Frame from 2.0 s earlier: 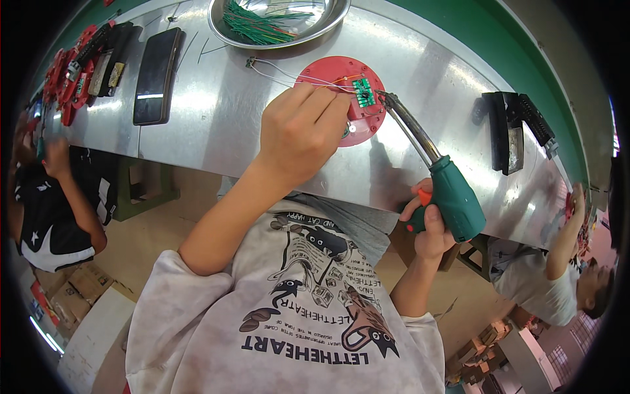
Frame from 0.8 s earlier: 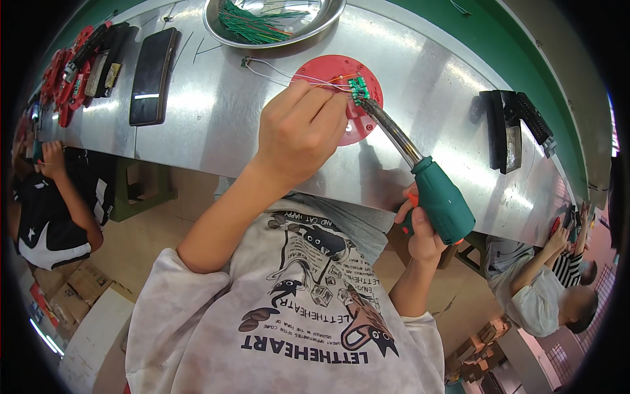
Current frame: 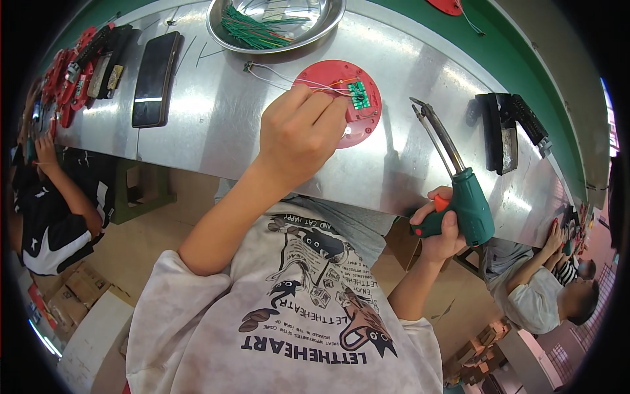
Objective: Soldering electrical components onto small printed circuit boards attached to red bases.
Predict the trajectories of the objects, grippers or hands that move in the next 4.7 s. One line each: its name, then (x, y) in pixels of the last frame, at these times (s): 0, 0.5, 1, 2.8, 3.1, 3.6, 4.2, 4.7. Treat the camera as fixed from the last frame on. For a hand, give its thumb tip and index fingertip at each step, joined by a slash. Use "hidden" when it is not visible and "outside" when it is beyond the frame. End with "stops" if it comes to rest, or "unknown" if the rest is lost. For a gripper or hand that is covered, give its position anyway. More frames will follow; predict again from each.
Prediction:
green soldering gun: (467, 195) (475, 203) (487, 218) (488, 220) (425, 218) (420, 208) (427, 200) (442, 206)
red round base with circuit board: (338, 103) (353, 103) outside (468, 16) stops
red round base with circuit board: (445, 4) (445, 4) (445, 4) (445, 4) (325, 114) (329, 113) stops
left hand: (335, 115)/(340, 107) (352, 114)/(351, 88) outside (314, 65)/(315, 55) (331, 134)/(331, 128) (330, 130)/(329, 128) (331, 129)/(328, 130) (329, 130)/(326, 133)
right hand: (451, 213)/(447, 187) (463, 215)/(459, 195) (478, 224)/(470, 202) (474, 232)/(467, 204) (403, 234)/(407, 212) (394, 225)/(399, 205) (405, 224)/(407, 197) (421, 227)/(423, 193)

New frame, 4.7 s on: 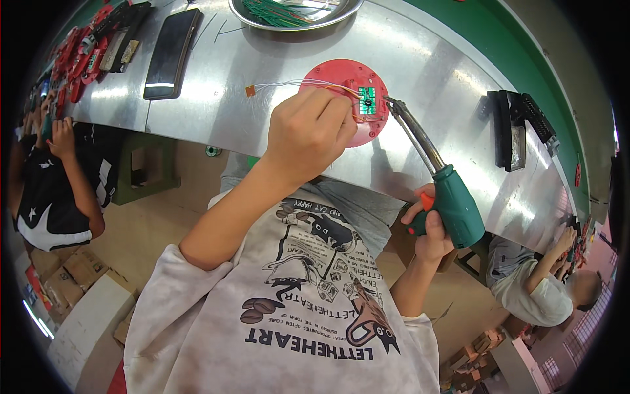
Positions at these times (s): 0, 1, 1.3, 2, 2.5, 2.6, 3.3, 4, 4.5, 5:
green soldering gun: (452, 195) (436, 196) (434, 194) (458, 195) (487, 198) (492, 204) (494, 218) (499, 211) stops
red round base with circuit board: (345, 102) (345, 103) (345, 102) (347, 98) (389, 76) (405, 79) (533, 10) stops
red round base with circuit board: hidden hidden hidden hidden hidden hidden outside (373, 81) (367, 93) (367, 93)
left hand: (344, 110)/(341, 113) (345, 112)/(350, 104) (345, 111)/(349, 105) (343, 116)/(347, 109) (337, 105)/(344, 81) (353, 114)/(356, 74) outside (378, 80)/(388, 45) (329, 6)/outside (315, 4)/(314, 1)
right hand: (431, 214)/(433, 181) (412, 213)/(416, 188) (410, 210)/(415, 188) (438, 213)/(435, 184) (468, 211)/(465, 185) (478, 211)/(475, 187) (484, 221)/(478, 201) (490, 216)/(483, 196) (489, 217)/(482, 197) (489, 218)/(477, 198)

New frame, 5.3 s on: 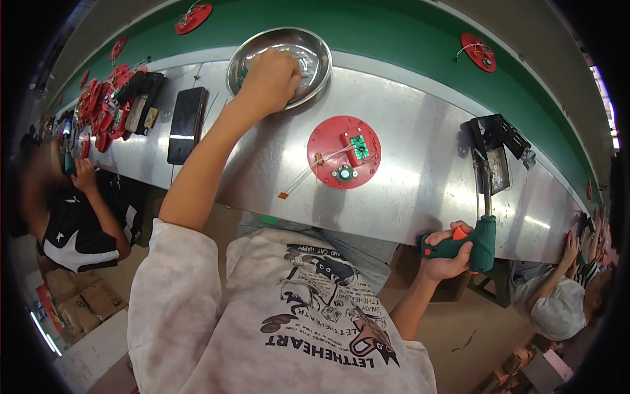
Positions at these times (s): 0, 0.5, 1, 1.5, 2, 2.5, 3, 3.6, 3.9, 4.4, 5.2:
green soldering gun: (482, 237) (442, 223) (428, 213) (441, 214) (435, 216) (429, 215) (435, 212) (466, 215) (469, 216) (476, 224) (477, 247)
red round base with circuit board: (345, 152) (344, 151) (346, 150) (344, 150) (344, 151) (343, 151) (343, 151) (344, 151) (348, 152) (351, 153) (476, 53)
left hand: (297, 75)/(294, 76) (347, 153)/(347, 145) (346, 155)/(345, 151) (345, 155)/(345, 150) (345, 159)/(347, 150) (345, 160)/(349, 147) (344, 160)/(349, 146) (344, 161)/(349, 146) (353, 161)/(349, 133) (340, 165)/(338, 142) (463, 63)/(450, 43)
right hand: (472, 244)/(461, 225) (423, 241)/(426, 212) (409, 235)/(413, 210) (421, 232)/(422, 206) (417, 237)/(420, 207) (410, 237)/(415, 210) (420, 232)/(419, 209) (458, 228)/(445, 211) (460, 228)/(445, 214) (466, 234)/(452, 219) (466, 248)/(458, 230)

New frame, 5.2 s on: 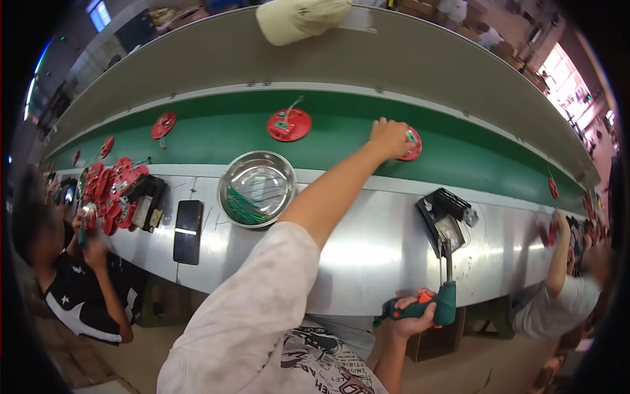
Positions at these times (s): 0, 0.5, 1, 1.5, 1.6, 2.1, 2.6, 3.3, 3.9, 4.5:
green soldering gun: (445, 298) (445, 289) (442, 285) (444, 285) (443, 285) (374, 303) (347, 303) stops
red round base with circuit board: (405, 143) (408, 159) stops
red round base with circuit board: (289, 124) (313, 130) (296, 267) (276, 244) (276, 244) (276, 244) (275, 246) (269, 248) (262, 251) (256, 254)
left hand: (407, 145)/(393, 130) (310, 135)/(314, 126) (278, 266)/(294, 262) (250, 199)/(251, 196) (251, 196)/(252, 193) (265, 237)/(268, 232) (275, 247)/(273, 244) stops
right hand: (435, 303)/(424, 290) (437, 294)/(427, 283) (434, 291)/(423, 281) (436, 291)/(424, 280) (434, 292)/(423, 281) (356, 316)/(361, 293) (329, 317)/(332, 302) (329, 315)/(332, 297) (334, 316)/(342, 291) (332, 316)/(339, 293)

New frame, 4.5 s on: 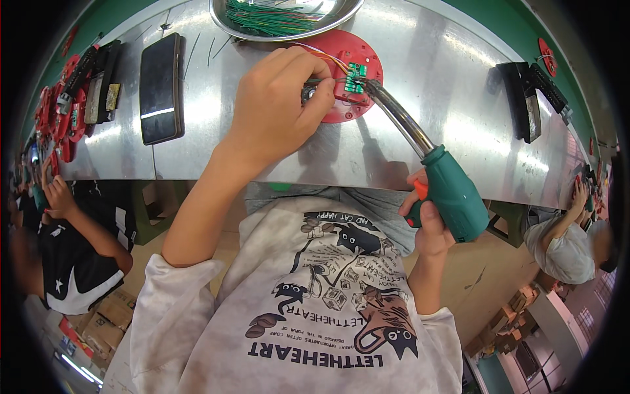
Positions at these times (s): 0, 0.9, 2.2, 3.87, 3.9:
green soldering gun: (449, 183) (469, 182) (515, 187) (523, 181) (523, 180)
red round base with circuit board: hidden hidden outside (386, 107) (386, 107)
left hand: (324, 82)/(322, 75) (326, 87)/(321, 84) outside (311, 12)/(309, 11) (310, 14)/(308, 13)
right hand: (426, 204)/(428, 163) (447, 202)/(442, 171) (507, 192)/(497, 172) (515, 186)/(499, 166) (515, 187)/(500, 166)

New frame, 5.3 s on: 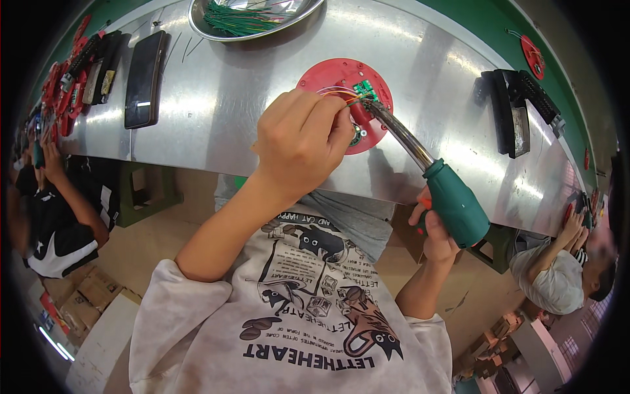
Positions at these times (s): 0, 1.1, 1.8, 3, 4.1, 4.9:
green soldering gun: (449, 193) (458, 202) (454, 195) (474, 209) (501, 219) (504, 207)
red round base with circuit board: (345, 105) (345, 106) (345, 108) (345, 113) outside outside
left hand: (341, 111)/(340, 109) (341, 113)/(347, 101) (343, 115)/(346, 105) (344, 113)/(345, 105) outside (351, 80)/(362, 44)
right hand: (426, 214)/(428, 183) (433, 222)/(433, 183) (430, 217)/(430, 184) (452, 227)/(451, 191) (493, 226)/(485, 203) (494, 211)/(482, 189)

